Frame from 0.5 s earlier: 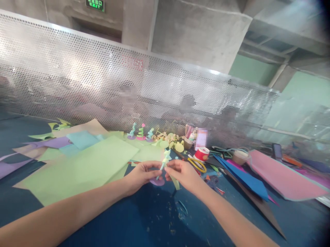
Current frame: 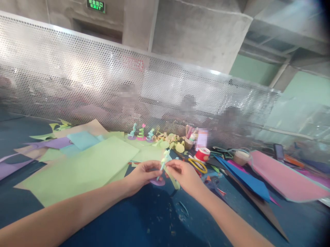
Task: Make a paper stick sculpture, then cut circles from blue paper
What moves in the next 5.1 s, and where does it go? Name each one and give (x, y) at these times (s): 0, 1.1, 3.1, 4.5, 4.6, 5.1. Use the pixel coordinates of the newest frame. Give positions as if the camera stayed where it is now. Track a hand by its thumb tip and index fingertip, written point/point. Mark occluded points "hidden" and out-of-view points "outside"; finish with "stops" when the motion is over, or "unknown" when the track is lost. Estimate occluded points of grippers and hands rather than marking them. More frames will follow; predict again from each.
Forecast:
paper stick sculpture with green spiral and purple base: (163, 166) (162, 164) (165, 157) (169, 161) stops
dark blue hot glue gun: (217, 189) (217, 189) hidden (205, 171) stops
left hand: (163, 173)/(165, 170) (161, 170)/(164, 168) (164, 160)/(167, 161) (167, 164)/(170, 170) stops

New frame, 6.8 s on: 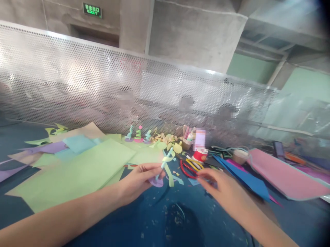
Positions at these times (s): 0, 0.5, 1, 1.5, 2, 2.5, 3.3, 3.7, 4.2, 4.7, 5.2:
paper stick sculpture with green spiral and purple base: (163, 167) (163, 167) (165, 169) (166, 170) (165, 169) (163, 169) (160, 165) (158, 164) (159, 164) (159, 168) (157, 169)
dark blue hot glue gun: (210, 186) (220, 197) stops
left hand: (163, 169)/(165, 178) (163, 170)/(166, 175) (165, 173)/(168, 174) (165, 177)/(169, 179) (165, 175)/(168, 179) (162, 174)/(163, 174) (159, 170)/(158, 170) (157, 167)/(156, 168) (157, 171)/(155, 169) (158, 175)/(155, 173) (156, 186)/(159, 181)
right hand: (201, 182)/(200, 179) (169, 168)/(168, 166) (167, 170)/(165, 171) (165, 171)/(168, 172) (167, 168)/(166, 167) (168, 168)/(165, 167) (176, 165)/(178, 169) (183, 179)/(167, 174) (181, 180)/(170, 180) (177, 188)/(163, 190) (156, 189)/(160, 195)

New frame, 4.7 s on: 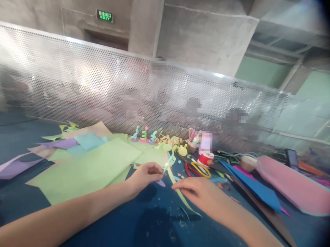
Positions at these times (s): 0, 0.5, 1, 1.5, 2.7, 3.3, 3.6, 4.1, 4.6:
paper stick sculpture with green spiral and purple base: (167, 168) (164, 169) (165, 175) (167, 175) (168, 157) (169, 159) (170, 160) (170, 162) (171, 165)
left hand: (165, 176)/(162, 174) (163, 186)/(166, 181) (162, 188)/(166, 180) (164, 188)/(167, 177) (168, 168)/(173, 165) (168, 170)/(173, 168) (168, 171)/(171, 167) (170, 174)/(173, 168) (170, 176)/(170, 170)
right hand: (184, 189)/(170, 190) (164, 189)/(167, 195) (174, 188)/(173, 188) (168, 178)/(168, 180) (178, 165)/(174, 167) (176, 168)/(172, 168) (175, 168)/(172, 169) (173, 171)/(173, 172) (172, 171)/(171, 171)

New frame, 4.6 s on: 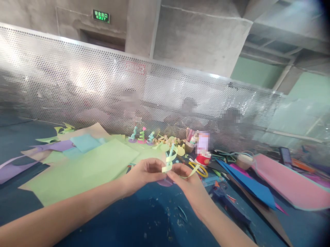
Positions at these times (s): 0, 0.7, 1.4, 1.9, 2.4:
paper stick sculpture with green spiral and purple base: (168, 165) (169, 163) (165, 154) (163, 152) (163, 152)
dark blue hot glue gun: (227, 201) (227, 201) (227, 201) (227, 201) (236, 186)
left hand: (167, 176)/(167, 170) (170, 176)/(168, 173) (165, 167)/(165, 165) (163, 163)/(161, 161) (163, 163)/(161, 161)
right hand: (168, 172)/(168, 171) (170, 170)/(170, 174) (180, 163)/(179, 169) unknown

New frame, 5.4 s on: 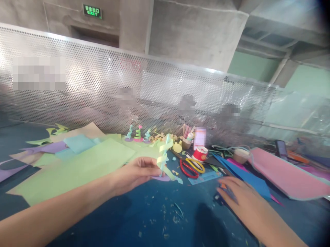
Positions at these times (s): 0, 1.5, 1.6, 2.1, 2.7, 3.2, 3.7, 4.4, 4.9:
paper stick sculpture with green spiral and purple base: (163, 158) (169, 167) (169, 167) (171, 164) (172, 165) (168, 160) (169, 160) (181, 177) (181, 199)
left hand: (162, 173)/(166, 170) (165, 181)/(167, 171) (165, 180)/(167, 171) (166, 186)/(166, 176) (163, 183)/(165, 179) (160, 171)/(162, 168) (160, 173)/(162, 170) (166, 190)/(172, 195) (165, 209)/(170, 213)

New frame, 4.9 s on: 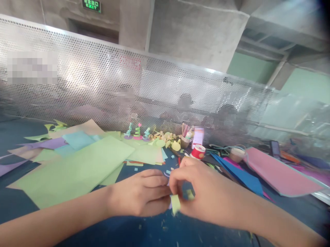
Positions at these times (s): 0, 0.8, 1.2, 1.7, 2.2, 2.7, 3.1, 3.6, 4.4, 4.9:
paper stick sculpture with green spiral and purple base: (181, 192) (182, 186) (171, 161) (174, 163) (173, 155) (173, 157) (175, 155) (166, 157) (166, 161) (163, 154)
left hand: (167, 202)/(170, 205) (159, 194)/(173, 195) (162, 180)/(170, 179) (162, 175)/(172, 174) (164, 172)/(171, 168) (167, 174)/(171, 170) (164, 166)/(169, 162) (168, 174)/(169, 164) (169, 171)/(168, 159) (166, 168)/(167, 164)
right hand: (182, 196)/(177, 197) (178, 181)/(170, 179) (175, 168)/(171, 167) (176, 170)/(175, 163) (174, 165)/(173, 163) (171, 169)/(174, 164) (172, 167)/(180, 165) (171, 169)/(176, 167) stops

